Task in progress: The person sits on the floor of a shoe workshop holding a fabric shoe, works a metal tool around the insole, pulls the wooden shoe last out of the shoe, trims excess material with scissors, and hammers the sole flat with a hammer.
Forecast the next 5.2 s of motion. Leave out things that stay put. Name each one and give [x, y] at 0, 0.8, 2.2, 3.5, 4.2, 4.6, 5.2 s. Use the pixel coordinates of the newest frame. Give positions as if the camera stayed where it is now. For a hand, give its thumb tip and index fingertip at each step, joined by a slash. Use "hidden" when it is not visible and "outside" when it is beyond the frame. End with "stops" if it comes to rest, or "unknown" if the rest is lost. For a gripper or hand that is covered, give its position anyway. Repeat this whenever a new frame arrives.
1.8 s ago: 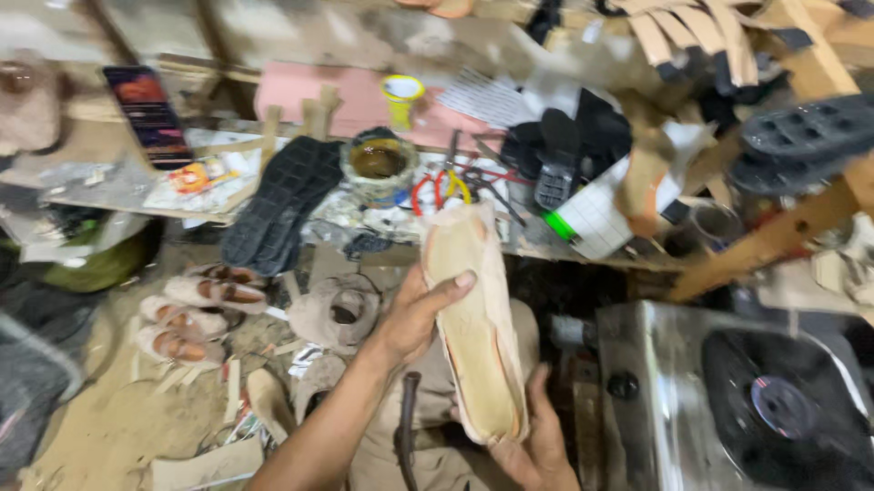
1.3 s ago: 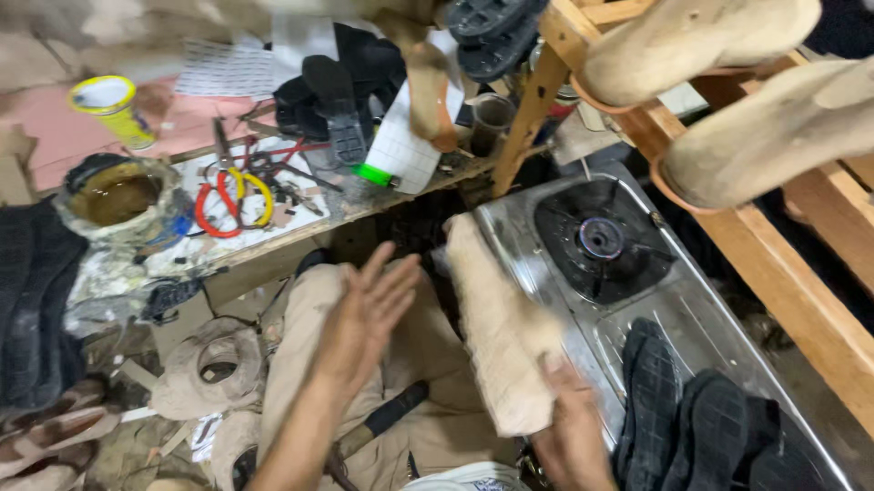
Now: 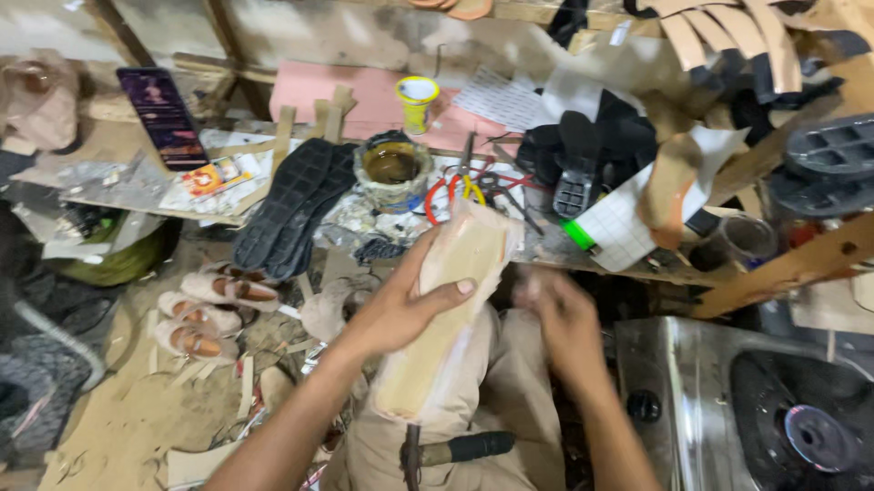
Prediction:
beige fabric shoe on a wooden last: [448, 311] [442, 318] [423, 341] [419, 343] [417, 346] [476, 298] [468, 322]
dark metal lasting pincers: [508, 200] [499, 256] [472, 310] [478, 303] [482, 302] [494, 249] [483, 269]
left hand: [464, 292]/[446, 231] [451, 283]/[454, 257] [455, 302]/[455, 280] [460, 301]/[457, 278] [464, 297]/[465, 278] [469, 231]/[481, 201] [461, 260]/[463, 216]
right hand: [533, 290]/[524, 273] [485, 262]/[489, 252] [504, 328]/[497, 314] [490, 323]/[494, 313] [492, 326]/[495, 316] [538, 276]/[536, 262] [527, 293]/[526, 277]

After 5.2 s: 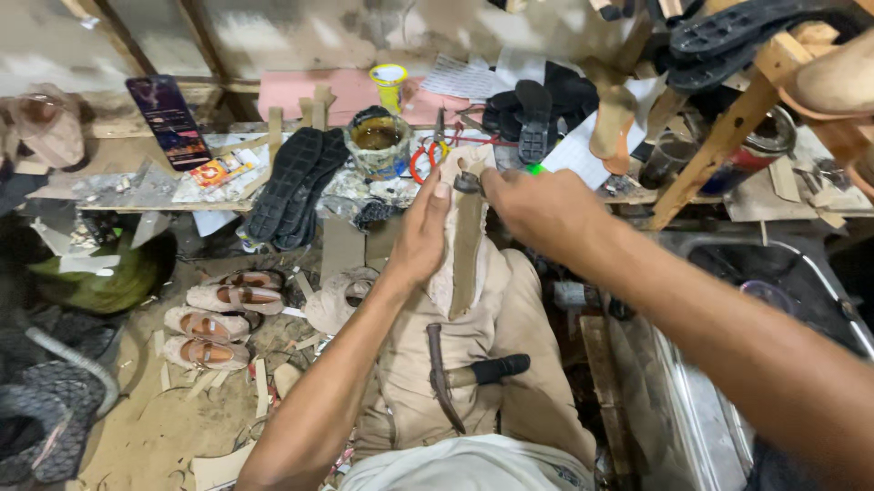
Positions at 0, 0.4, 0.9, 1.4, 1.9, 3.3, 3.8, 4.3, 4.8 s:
beige fabric shoe on a wooden last: [463, 239] [470, 241] [468, 243] [463, 247] [440, 243] [422, 223] [426, 227] [421, 221] [494, 287]
dark metal lasting pincers: [468, 183] [478, 181] [474, 183] [469, 194] [477, 209] [491, 159] stops
cobbler's hammer with black grip: [472, 375] [472, 375] [472, 375] [472, 375] [472, 375] [531, 303] [466, 236] [464, 302] [473, 394]
left hand: [449, 182]/[445, 153] [457, 193]/[460, 156] [454, 194]/[459, 164] [453, 187]/[460, 165] [424, 188]/[426, 173] [370, 152]/[405, 148] [372, 162]/[412, 147] [377, 180]/[402, 155] [530, 314]/[529, 265]
right hand: [506, 199]/[503, 187] [523, 204]/[521, 195] [526, 215]/[522, 199] [508, 217]/[503, 201] [487, 217]/[493, 211] [521, 317]/[516, 292] [447, 200]/[444, 184] [465, 323]/[466, 291] [550, 321]/[541, 305]

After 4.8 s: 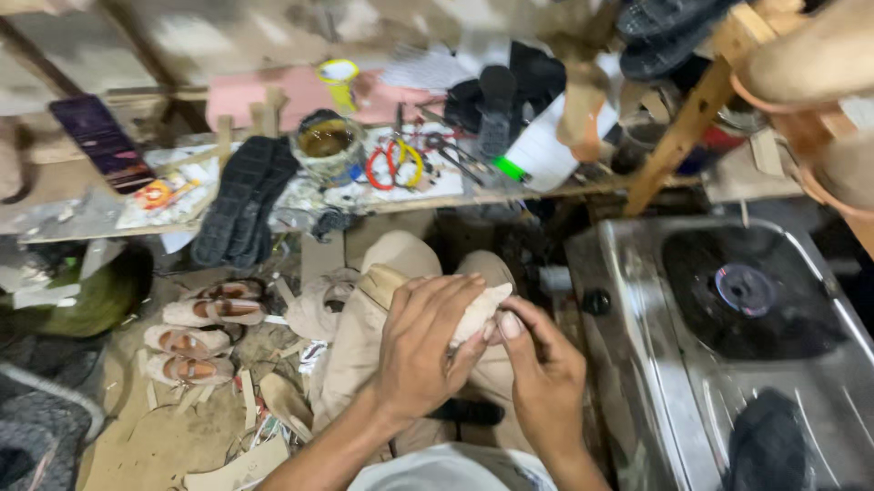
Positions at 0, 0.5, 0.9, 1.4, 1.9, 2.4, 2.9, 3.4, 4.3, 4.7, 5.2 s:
beige fabric shoe on a wooden last: [444, 303] [406, 287] [467, 256] [459, 250] [486, 248] [525, 268] [821, 324] [542, 307] [339, 216] [381, 257] [410, 266]
dark metal lasting pincers: [455, 154] [455, 154] [455, 154] [455, 154] [455, 154] [455, 154] [455, 154] [455, 154] [462, 142] [436, 253] [440, 271]
left hand: [479, 333]/[473, 283] [350, 221]/[384, 204] [406, 231]/[444, 221] [425, 220]/[443, 214] [458, 220]/[474, 216] [500, 254]/[501, 231] [436, 250]/[455, 244] [449, 246]/[477, 209] [300, 166]/[331, 151] [369, 255]/[378, 219] [390, 260]/[401, 224]
right hand: [509, 333]/[501, 315] [518, 316]/[510, 293] [493, 323]/[515, 271] [487, 340]/[515, 266] [520, 313]/[529, 272] [547, 321]/[556, 298] [823, 369]/[864, 343] [609, 317]/[595, 289] [448, 133]/[462, 126] [415, 270]/[413, 258] [439, 298]/[449, 282]

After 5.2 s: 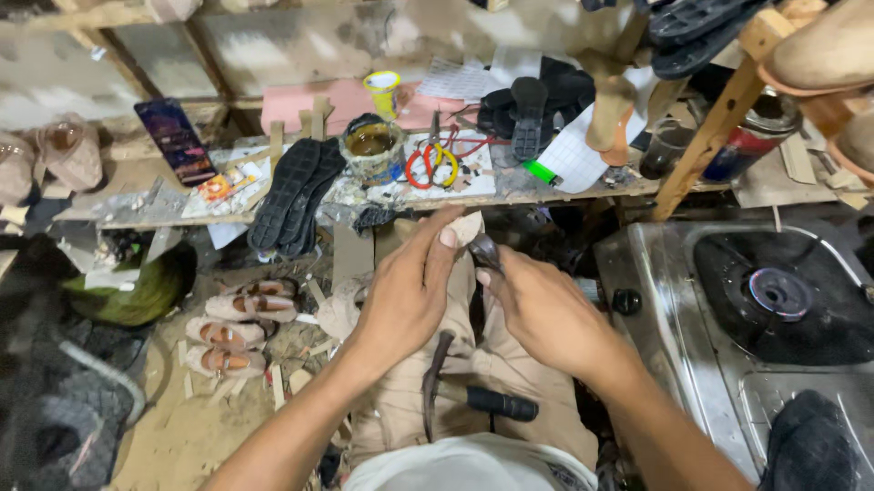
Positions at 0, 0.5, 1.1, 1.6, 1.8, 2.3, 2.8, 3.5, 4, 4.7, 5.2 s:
beige fabric shoe on a wooden last: [459, 245] [434, 230] [440, 224] [433, 231] [437, 236] [427, 246] [416, 259] [436, 242] [439, 261] [451, 253] [450, 249]
dark metal lasting pincers: [485, 254] [453, 229] [458, 228] [451, 234] [461, 239] [444, 262] [429, 284] [426, 293] [434, 317] [433, 304] [445, 303]
left hand: [443, 238]/[451, 208] [439, 209]/[451, 199] [444, 204]/[456, 197] [436, 216]/[448, 201] [435, 230]/[442, 198] [426, 249]/[432, 230] [414, 263]/[424, 243] [399, 279]/[411, 256] [411, 299]/[406, 276] [415, 295]/[417, 274] [423, 297]/[415, 266]
right hand: [483, 277]/[491, 266] [477, 258]/[473, 241] [472, 258]/[477, 241] [476, 260]/[477, 247] [470, 270]/[470, 261] [474, 287]/[472, 266] [450, 311]/[448, 297] [459, 319]/[454, 299] [453, 336]/[449, 327] [453, 319]/[451, 311] [437, 313]/[439, 330]

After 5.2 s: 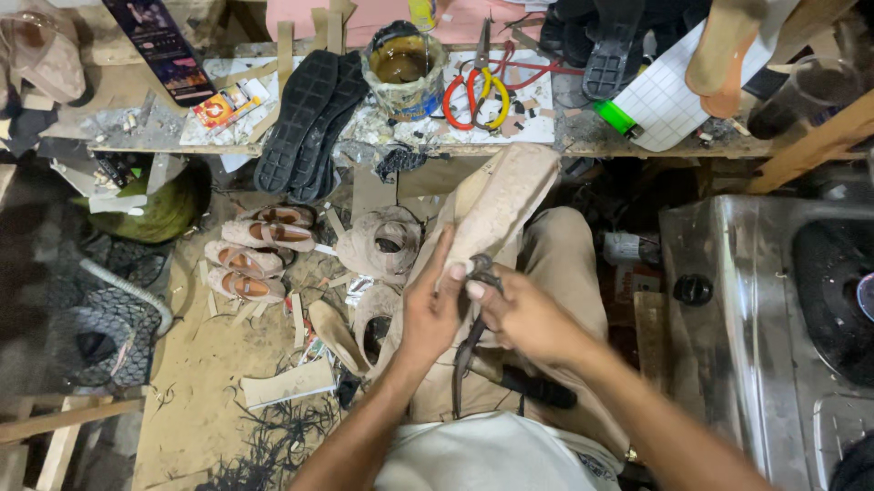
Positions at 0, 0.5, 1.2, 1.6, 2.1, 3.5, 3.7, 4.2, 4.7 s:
beige fabric shoe on a wooden last: [494, 211] [498, 217] [500, 219] [450, 213] [465, 180] [563, 264] [559, 267] [552, 273] [552, 274]
dark metal lasting pincers: [482, 274] [485, 288] [477, 290] [557, 104] [530, 87] stops
cobbler's hammer with black grip: [503, 376] [503, 376] [503, 376] [503, 376] [503, 376] [518, 380] [661, 381] [715, 345] [703, 327]
left hand: [457, 267]/[450, 228] [465, 273]/[458, 236] [458, 265]/[464, 237] [420, 206]/[384, 175] [439, 96]/[458, 81] [599, 187]/[601, 191] [588, 182]/[573, 182] [565, 189]/[560, 193] [548, 187]/[551, 198]
right hand: [472, 287]/[472, 302] [473, 299]/[471, 321] [478, 303]/[493, 323] [543, 119]/[556, 77] [508, 122]/[474, 122] [502, 385]/[505, 360] [664, 356]/[642, 370] [762, 323]/[702, 307] [741, 292]/[663, 271]

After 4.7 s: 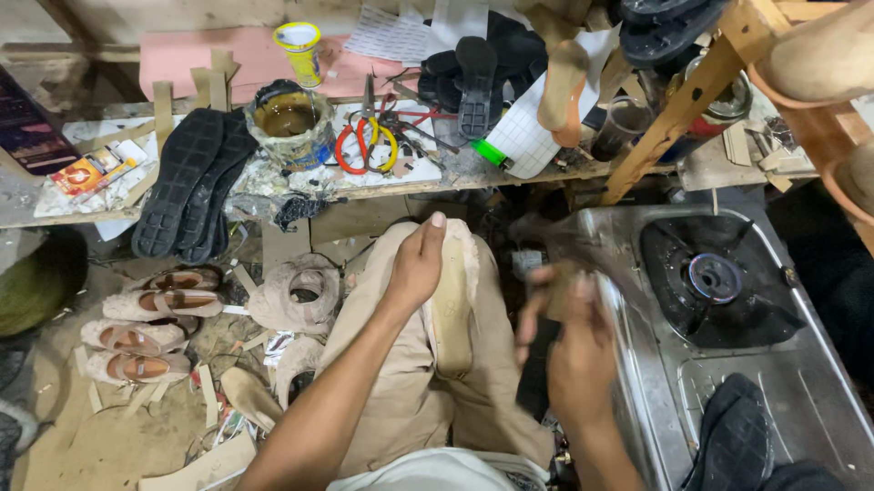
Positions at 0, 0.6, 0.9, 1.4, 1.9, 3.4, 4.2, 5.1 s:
beige fabric shoe on a wooden last: [453, 297] [454, 297] [453, 299] [446, 302] [425, 286] [639, 330] [724, 308] [393, 279]
cobbler's hammer with black grip: [553, 321] [499, 286] [688, 344] [561, 311] [467, 344] hidden hidden hidden
left hand: [436, 219]/[443, 229] [435, 224]/[440, 227] [434, 226]/[439, 244] [446, 234]/[443, 236] [399, 203]/[403, 202] [479, 280]/[494, 271] [469, 275]/[480, 266] [371, 294]/[365, 260]
right hand: [586, 287]/[532, 280] [504, 265]/[485, 286] [738, 369]/[631, 330] [579, 273]/[539, 308] [463, 341]/[447, 361] [635, 376]/[616, 356] [683, 363]/[773, 341] [402, 291]/[380, 266]

